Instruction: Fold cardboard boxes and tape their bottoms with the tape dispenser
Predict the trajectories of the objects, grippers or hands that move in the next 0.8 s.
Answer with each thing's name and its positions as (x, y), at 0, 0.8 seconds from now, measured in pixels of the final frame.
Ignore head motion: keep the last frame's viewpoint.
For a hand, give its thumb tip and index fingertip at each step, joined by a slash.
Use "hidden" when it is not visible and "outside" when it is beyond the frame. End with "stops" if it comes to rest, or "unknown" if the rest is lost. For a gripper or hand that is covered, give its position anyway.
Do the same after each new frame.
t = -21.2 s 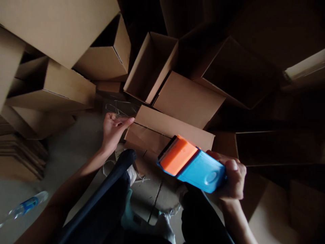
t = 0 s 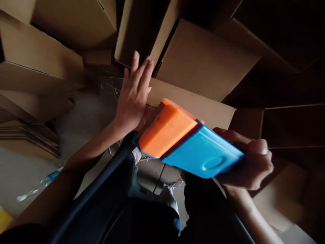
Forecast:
left hand: (148, 87)/(154, 60) (151, 89)/(157, 74)

